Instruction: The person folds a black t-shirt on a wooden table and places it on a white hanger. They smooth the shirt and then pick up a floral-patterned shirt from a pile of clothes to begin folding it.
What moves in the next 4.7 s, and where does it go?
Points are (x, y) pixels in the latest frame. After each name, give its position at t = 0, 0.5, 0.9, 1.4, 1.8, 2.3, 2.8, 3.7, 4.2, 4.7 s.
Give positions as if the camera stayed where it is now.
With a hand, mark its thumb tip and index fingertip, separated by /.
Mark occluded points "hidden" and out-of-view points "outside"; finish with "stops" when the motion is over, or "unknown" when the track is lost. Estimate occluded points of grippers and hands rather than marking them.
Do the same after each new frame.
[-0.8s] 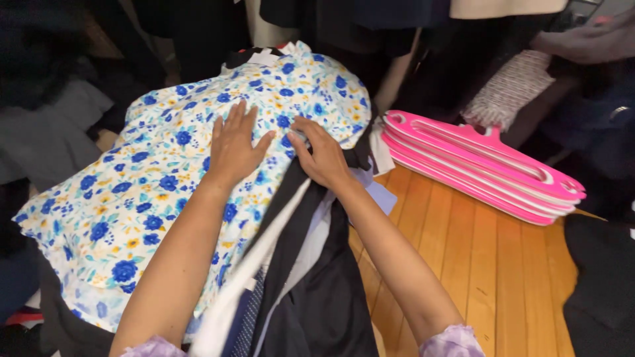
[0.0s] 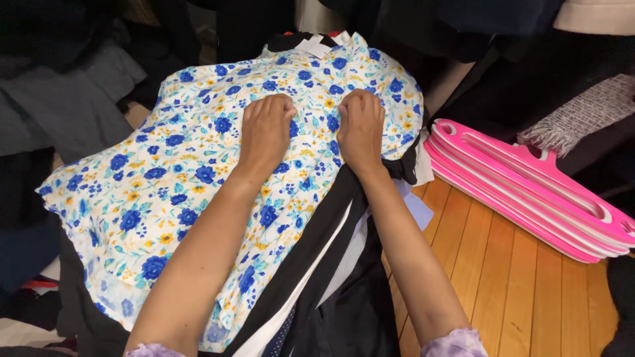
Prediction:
white shirt with blue and yellow flowers: (213, 169) (215, 165) (207, 167) (201, 170) (194, 181) (199, 180) (204, 185) (375, 288) (455, 291) (432, 275)
left hand: (296, 111)/(290, 113) (298, 108)/(288, 113) (315, 143)/(309, 148) (301, 134)/(298, 124) (288, 117)/(285, 91) (318, 133)/(319, 123) (289, 134)/(304, 80) (416, 248)/(407, 241) (460, 211)/(467, 188) (403, 180)/(407, 172)
right hand: (342, 103)/(344, 110) (348, 112)/(352, 117) (340, 130)/(351, 137) (357, 101)/(366, 103) (326, 158)/(328, 159) (347, 161)/(354, 154) (393, 214)/(395, 211) (575, 303)/(573, 303) (584, 298)/(601, 283) (500, 346)/(481, 326)

